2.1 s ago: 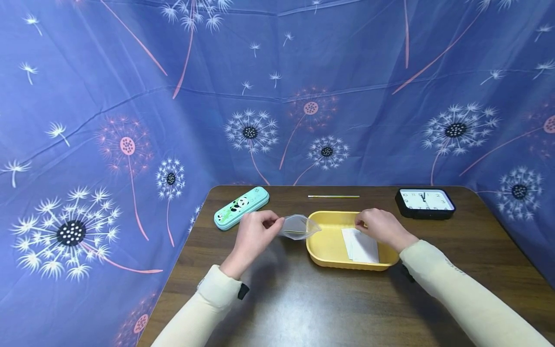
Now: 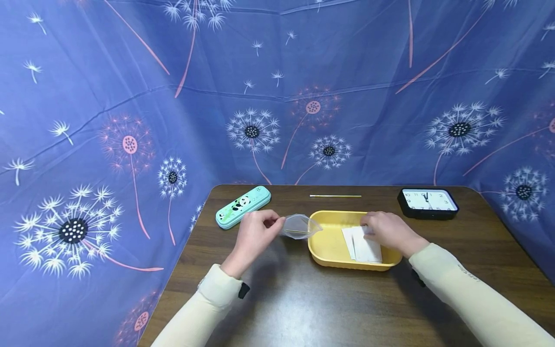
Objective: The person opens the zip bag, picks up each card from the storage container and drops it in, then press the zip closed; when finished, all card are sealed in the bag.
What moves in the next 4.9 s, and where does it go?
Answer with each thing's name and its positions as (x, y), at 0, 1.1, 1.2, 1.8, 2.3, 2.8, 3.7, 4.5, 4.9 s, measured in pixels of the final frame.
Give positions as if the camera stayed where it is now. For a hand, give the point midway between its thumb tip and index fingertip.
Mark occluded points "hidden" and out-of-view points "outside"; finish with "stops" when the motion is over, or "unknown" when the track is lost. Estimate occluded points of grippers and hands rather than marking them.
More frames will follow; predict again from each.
white paper card: (366, 244) (354, 224) (351, 220) (325, 208) (310, 222) (302, 230) (298, 230) (296, 231) hidden
right hand: (370, 235) (367, 221) (365, 217) (346, 209) (332, 222) (327, 232) (310, 234) (309, 233) (316, 229)

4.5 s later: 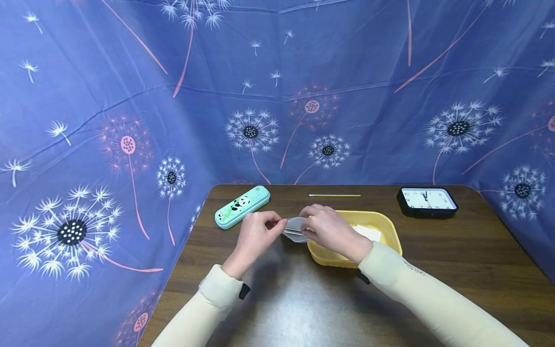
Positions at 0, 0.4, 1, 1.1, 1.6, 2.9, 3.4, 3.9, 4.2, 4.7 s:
white paper card: (361, 245) (361, 245) (361, 245) (361, 245) (361, 245) (361, 245) (360, 242) (363, 237) (362, 234) (359, 232)
right hand: (309, 233) (316, 229) (351, 216) (356, 216) (369, 222) (368, 242) (366, 237) (371, 228) stops

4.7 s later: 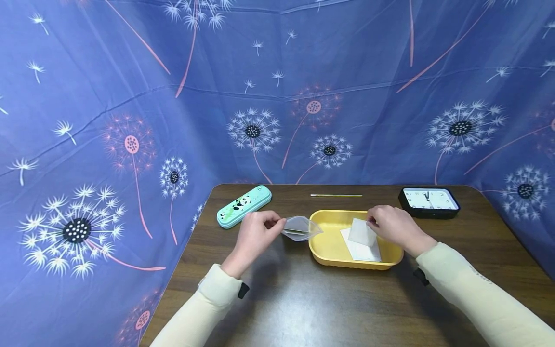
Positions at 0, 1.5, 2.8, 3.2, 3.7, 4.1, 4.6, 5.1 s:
white paper card: (362, 232) (324, 214) (300, 230) (297, 229) (295, 228) (295, 229) (296, 229) hidden
right hand: (376, 226) (347, 217) (318, 231) (313, 229) (310, 230) (312, 230) (311, 229) (333, 222)

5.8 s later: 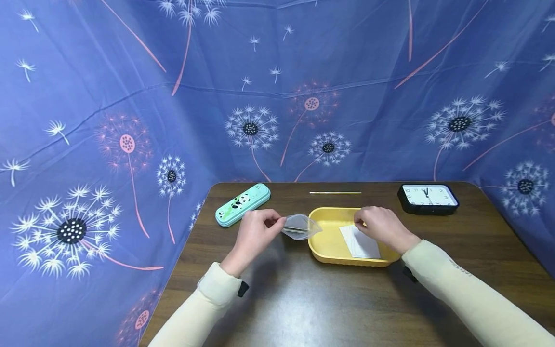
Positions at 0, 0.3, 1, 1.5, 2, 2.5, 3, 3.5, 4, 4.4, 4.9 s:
white paper card: (361, 243) (361, 243) (361, 243) (362, 240) (365, 241) (362, 239) (353, 226) (332, 208) (309, 225) (301, 229) (297, 230)
right hand: (365, 227) (368, 235) (369, 240) (369, 234) (374, 229) (377, 232) (370, 224) (354, 211) (333, 221) (326, 230) (319, 231)

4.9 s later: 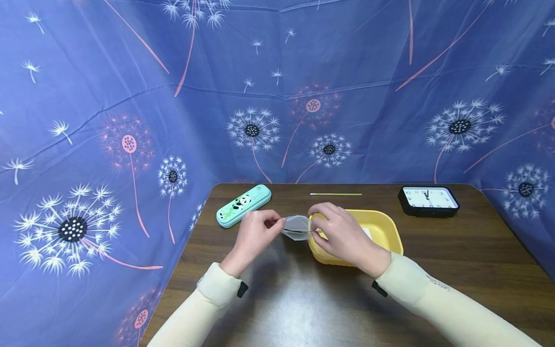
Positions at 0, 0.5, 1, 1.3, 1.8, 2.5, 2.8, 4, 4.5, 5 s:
right hand: (320, 232) (313, 231) (308, 230) (308, 230) (310, 230) (311, 227) (324, 222) (366, 244) stops

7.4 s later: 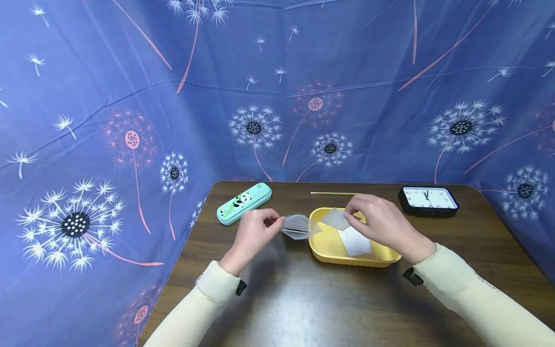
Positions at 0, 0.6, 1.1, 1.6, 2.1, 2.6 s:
white paper card: (337, 219) (309, 214) (303, 226) (299, 228) (297, 228) (293, 227)
right hand: (355, 218) (333, 215) (327, 228) (318, 231) (311, 229) (304, 231)

